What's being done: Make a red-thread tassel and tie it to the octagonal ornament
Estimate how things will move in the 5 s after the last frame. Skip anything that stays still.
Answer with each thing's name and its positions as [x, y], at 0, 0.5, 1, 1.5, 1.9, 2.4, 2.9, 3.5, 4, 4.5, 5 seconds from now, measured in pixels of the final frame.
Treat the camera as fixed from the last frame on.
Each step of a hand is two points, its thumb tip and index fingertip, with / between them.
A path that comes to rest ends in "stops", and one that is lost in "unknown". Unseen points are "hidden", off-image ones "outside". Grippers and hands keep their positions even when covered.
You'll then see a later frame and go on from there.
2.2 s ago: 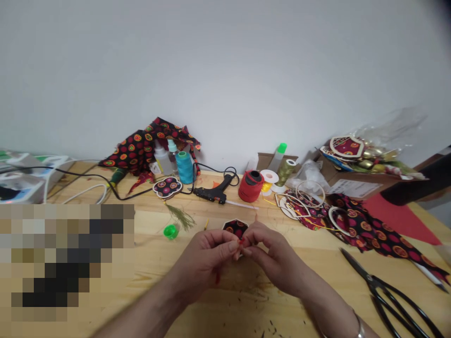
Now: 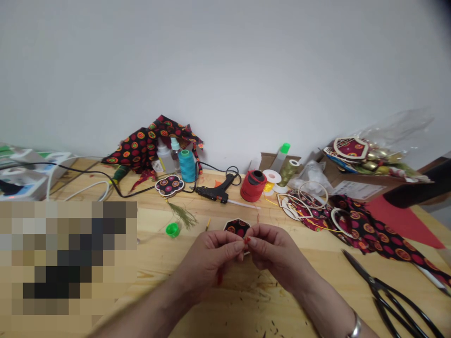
red thread tassel: [246, 241] [244, 240] [220, 269] [218, 268] [217, 269] [217, 268] [218, 268] [219, 271] [221, 271] [219, 267] [222, 273]
left hand: [248, 242]/[244, 256] [245, 239]/[242, 255] [244, 235]/[243, 243] [240, 232]/[239, 241] [238, 231]/[236, 242] [238, 231]/[235, 241] [240, 231]/[239, 241] [240, 234]/[234, 242] [241, 235]/[235, 243] [237, 228]/[234, 237] [248, 242]/[245, 249]
right hand: [246, 239]/[249, 243] [242, 240]/[246, 241] [242, 240]/[243, 241] [240, 245]/[239, 248] [238, 244]/[241, 253] [237, 246]/[233, 258] [237, 244]/[234, 257] [237, 251]/[229, 271] [241, 259]/[231, 279] [241, 263]/[241, 285] [247, 240]/[247, 244]

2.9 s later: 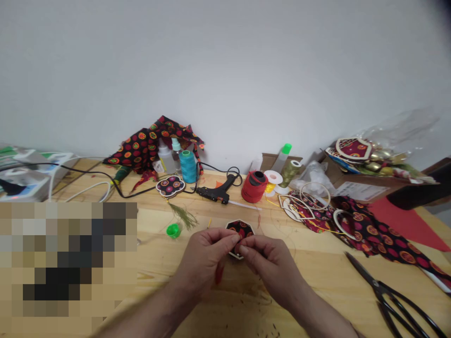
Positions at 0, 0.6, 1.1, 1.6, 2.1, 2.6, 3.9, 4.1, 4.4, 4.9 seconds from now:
red thread tassel: [219, 270] [220, 273] [221, 273] [220, 269] [223, 275] [222, 278] [249, 244] [248, 245] [249, 248] [250, 251]
left hand: [241, 233]/[240, 243] [241, 235]/[235, 243] [242, 237]/[236, 245] [238, 229]/[235, 239] [249, 244]/[246, 250] [253, 247]/[249, 252] [250, 247]/[253, 262] [250, 245]/[252, 258] [249, 243]/[257, 260] [252, 249]/[253, 258]
right hand: [238, 246]/[235, 259] [238, 253]/[230, 273] [242, 261]/[232, 281] [242, 265]/[242, 288] [248, 242]/[248, 246] [250, 242]/[248, 247] [253, 235]/[251, 246] [256, 228]/[250, 242] [252, 238]/[251, 247] [252, 239]/[252, 249]

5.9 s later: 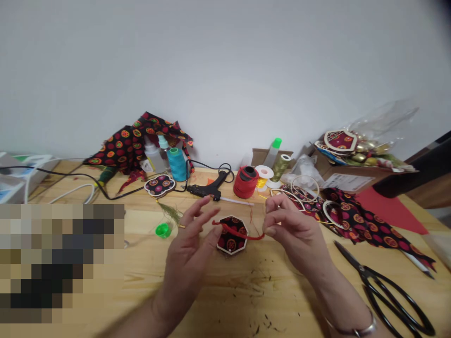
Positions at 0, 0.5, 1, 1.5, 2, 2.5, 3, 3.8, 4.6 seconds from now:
red thread tassel: [240, 234] [252, 289] [246, 279] [244, 275] [243, 271] [244, 265] [243, 259] [244, 261] [243, 257]
left hand: [217, 225]/[220, 209] [253, 244]/[261, 263] [255, 242]/[256, 254] [253, 245]/[257, 252] [253, 240]/[251, 252] [246, 232]/[248, 237] [244, 226]/[244, 230] [244, 228]/[241, 233] [248, 232]/[248, 235]
right hand: [263, 225]/[265, 232] [247, 241]/[250, 249] [250, 229]/[250, 237] [250, 224]/[250, 232] [248, 224]/[249, 231] [238, 227]/[238, 240] [241, 227]/[240, 232] [238, 240]/[234, 246] [242, 226]/[239, 236]

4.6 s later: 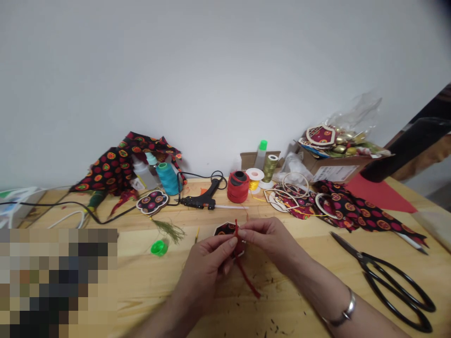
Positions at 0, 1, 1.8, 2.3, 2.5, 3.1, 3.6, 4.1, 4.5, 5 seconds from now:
red thread tassel: [240, 264] [237, 263] [235, 262] [235, 263] [234, 262] [235, 264] [236, 264] [238, 260] [230, 250] [222, 263]
left hand: [242, 237]/[244, 240] [238, 236]/[241, 240] [236, 234]/[238, 239] [237, 234]/[236, 232] [237, 232]/[237, 236] [237, 236]/[236, 236] [240, 235]/[237, 236] [233, 232]/[231, 236] [226, 225]/[221, 233] [226, 226]/[222, 229]
right hand: [235, 232]/[234, 243] [237, 234]/[236, 241] [235, 235]/[234, 242] [232, 243]/[232, 247] [232, 242]/[234, 249] [234, 241]/[234, 246] [237, 247]/[234, 251] [242, 255]/[239, 257] [256, 277]/[251, 277] unknown

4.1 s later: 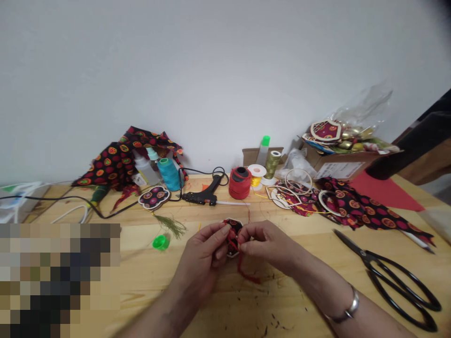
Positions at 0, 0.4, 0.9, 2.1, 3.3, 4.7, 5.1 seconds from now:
red thread tassel: [239, 255] [231, 246] [223, 258] [227, 268] [227, 263] stops
left hand: [235, 227]/[232, 232] [227, 220]/[222, 229] [227, 221]/[223, 225] [240, 232]/[240, 227] [240, 233]/[241, 242] [240, 233]/[240, 232] [242, 233]/[241, 231]
right hand: [244, 250]/[240, 252] [257, 273]/[252, 273] unknown

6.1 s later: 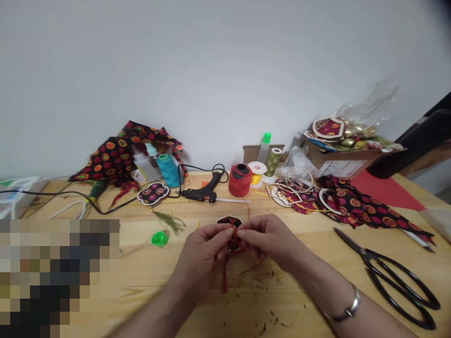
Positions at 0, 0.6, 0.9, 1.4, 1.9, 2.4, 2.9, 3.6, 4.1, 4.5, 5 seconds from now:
red thread tassel: [225, 261] [224, 261] [224, 261] [225, 261] [227, 261] [227, 261] [228, 260] [230, 257] [227, 257] [234, 251] [234, 250]
left hand: [238, 227]/[238, 231] [240, 229]/[240, 233] [239, 230]/[238, 233] [238, 229]/[238, 232] [238, 230]/[238, 232] [235, 227]/[234, 229] [235, 227]/[233, 227] [234, 225]/[232, 225] [236, 227]/[235, 228] stops
right hand: [235, 235]/[240, 244] [237, 237]/[241, 248] [237, 234]/[242, 245] [237, 236]/[239, 239] [237, 239]/[239, 238] [231, 236]/[237, 238] [235, 234]/[238, 235] [236, 234]/[238, 235] [231, 235]/[238, 238] [240, 240]/[242, 238] [241, 232]/[237, 230]

